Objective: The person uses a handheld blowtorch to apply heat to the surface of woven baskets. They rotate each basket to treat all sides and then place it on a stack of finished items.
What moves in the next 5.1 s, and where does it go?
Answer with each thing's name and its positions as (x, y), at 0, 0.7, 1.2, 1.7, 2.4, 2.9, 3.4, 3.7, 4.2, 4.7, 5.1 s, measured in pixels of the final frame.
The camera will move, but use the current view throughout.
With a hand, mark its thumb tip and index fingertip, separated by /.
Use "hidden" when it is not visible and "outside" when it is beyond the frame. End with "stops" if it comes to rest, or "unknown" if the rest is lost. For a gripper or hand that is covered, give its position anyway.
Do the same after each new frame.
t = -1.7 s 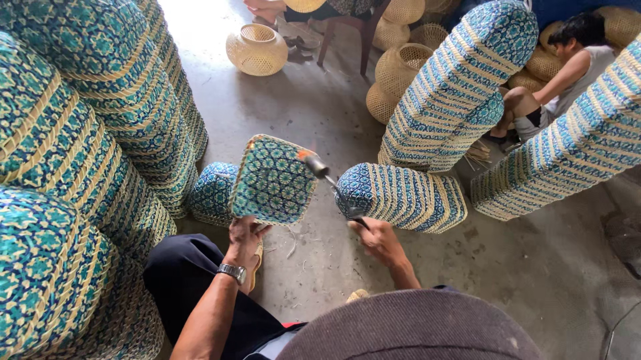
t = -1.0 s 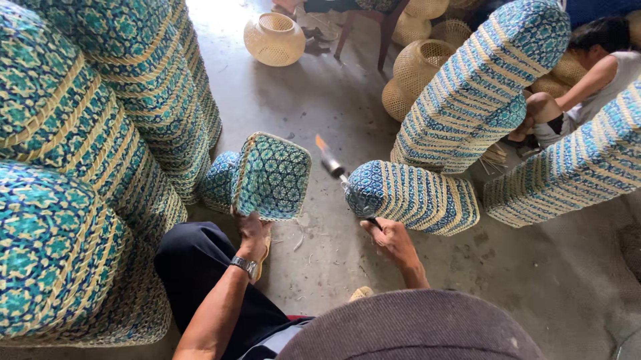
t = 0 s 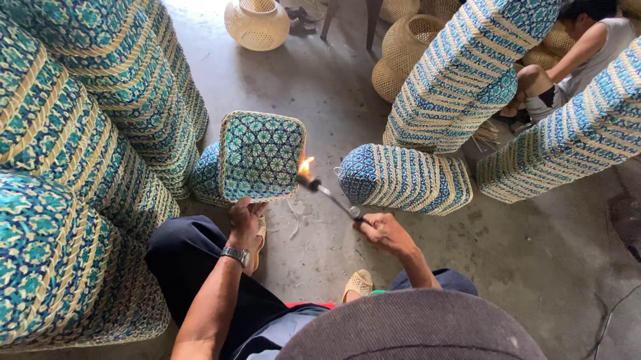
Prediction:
handheld blowtorch: (335, 201) (325, 199) (316, 200) (339, 188) (380, 167) (360, 176) (366, 196) (333, 210) (374, 157) (351, 156) (345, 158)
teal patterned woven basket: (262, 157) (276, 161) (288, 161) (278, 163) (316, 201) (310, 198) (269, 170) (251, 160) (227, 160) stops
left hand: (248, 199)/(248, 194) (251, 198)/(245, 189) (259, 200)/(255, 188) (254, 200)/(252, 193) (267, 201)/(277, 207) (315, 246)/(313, 227) (234, 179)/(238, 173) (244, 183)/(248, 178) (248, 193)/(249, 194) (239, 199)/(234, 198) (237, 201)/(231, 196)
right hand: (355, 223)/(366, 234) (342, 223)/(353, 233) (335, 225)/(342, 237) (355, 219)/(365, 229) (366, 204)/(380, 212) (359, 205)/(362, 215) (388, 222)/(384, 237) (363, 234)/(365, 246) (377, 194)/(379, 202) (360, 193)/(362, 197) (355, 192)/(360, 199)

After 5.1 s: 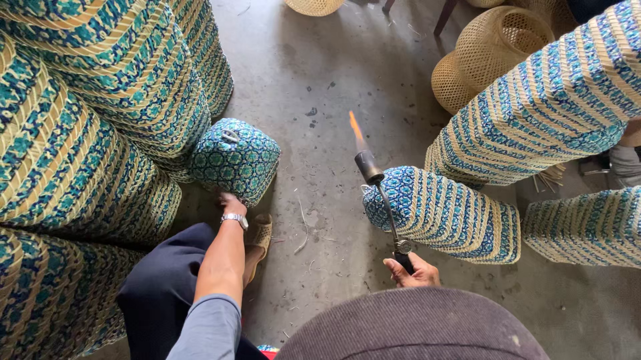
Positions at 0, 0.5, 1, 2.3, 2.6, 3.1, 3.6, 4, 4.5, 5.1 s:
handheld blowtorch: (386, 208) (383, 205) (381, 209) (447, 218) (453, 221) (469, 239) (424, 236) (407, 248) (394, 264) (421, 272)
teal patterned woven basket: hidden hidden hidden (423, 352) (423, 289) (350, 269) (354, 255) (336, 281) (320, 292) (319, 257)
blue patterned woven basket: hidden hidden hidden outside (441, 308) (372, 289) (388, 274) (372, 289) (355, 296) (371, 323)
small nested stack of blue baskets: hidden hidden hidden outside (459, 339) (419, 303) stops
left hand: (240, 206)/(235, 197) (257, 170)/(219, 148) (253, 165)/(221, 137) (412, 328)/(409, 320) (416, 294)/(409, 291) (360, 280)/(356, 283) (356, 251)/(353, 271) (349, 264)/(356, 280) (341, 274)/(345, 287) (333, 275)/(328, 281)
right hand: (389, 262)/(393, 270) (386, 263)/(390, 270) (384, 260)/(393, 269) (430, 263)/(425, 263) (437, 265)/(435, 265) (450, 288)/(451, 282) (391, 287)/(414, 276) (372, 295)/(403, 288) (360, 303)/(393, 300) (398, 295)/(409, 299)

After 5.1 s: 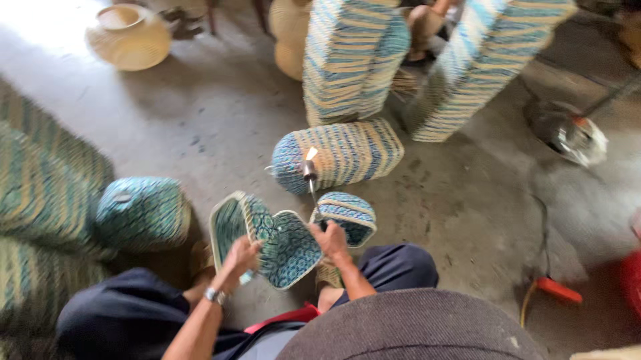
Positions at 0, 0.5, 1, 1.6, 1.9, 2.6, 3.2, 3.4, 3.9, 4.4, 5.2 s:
handheld blowtorch: (316, 198) (272, 209) (285, 203) (290, 193) (290, 200) (275, 210) (291, 190) (276, 196) (283, 189) (274, 205) (294, 198)
teal patterned woven basket: (239, 234) (188, 214) (176, 209) (170, 194) (158, 180) (162, 173) (175, 189) (178, 197) (194, 197) (188, 192) (177, 181)
blue patterned woven basket: (288, 249) (271, 268) stops
left hand: (258, 241)/(258, 247) (147, 204)/(151, 218) (107, 199)/(110, 221) (98, 207)/(120, 204) (106, 206)/(129, 192) (121, 206)/(137, 196) (105, 189)/(117, 205) (118, 186)/(123, 204) (143, 204)/(155, 206) (159, 218)/(166, 208) (134, 222)/(140, 211)
right hand: (307, 223)/(322, 223) (304, 230)/(308, 229) (312, 226)/(320, 224) (320, 222)/(323, 222) (319, 227)/(325, 229) (310, 235)/(313, 236) (318, 220)/(332, 228) (314, 221)/(329, 227) (310, 217)/(322, 221) (302, 237)/(313, 235) (327, 228)/(332, 230)

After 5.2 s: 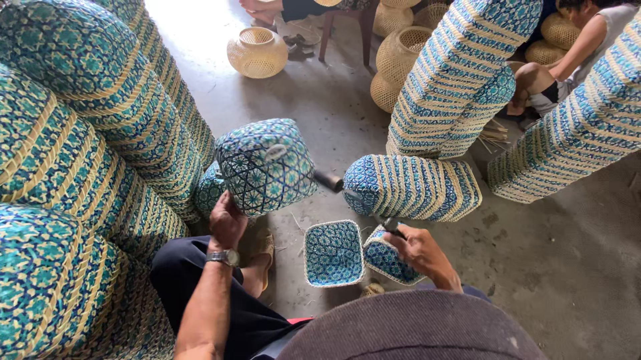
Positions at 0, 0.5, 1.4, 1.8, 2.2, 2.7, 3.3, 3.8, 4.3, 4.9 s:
handheld blowtorch: (363, 202) (400, 165) (359, 181) (330, 178) (345, 183) (361, 170) (365, 167) (389, 157) (379, 153) (322, 214)
teal patterned woven basket: (265, 167) (263, 159) (261, 166) (267, 167) (241, 142) (268, 155) (280, 164) (322, 203) (335, 229) (299, 195)
left hand: (226, 192)/(233, 184) (216, 179)/(224, 170) (235, 180)/(238, 173) (258, 190)/(258, 177) (252, 197)/(258, 182) (258, 212)/(268, 197) (281, 225)/(290, 206) (326, 246)/(327, 223) (295, 225)/(300, 213) (272, 217)/(275, 213)
right hand: (387, 236)/(390, 241) (415, 203)/(419, 216) (386, 216)/(389, 222) (353, 213)/(360, 215) (366, 214)/(377, 217) (373, 198)/(381, 200) (361, 208)/(374, 218) (375, 195)/(379, 201) (375, 194)/(382, 202) (352, 234)/(352, 235)

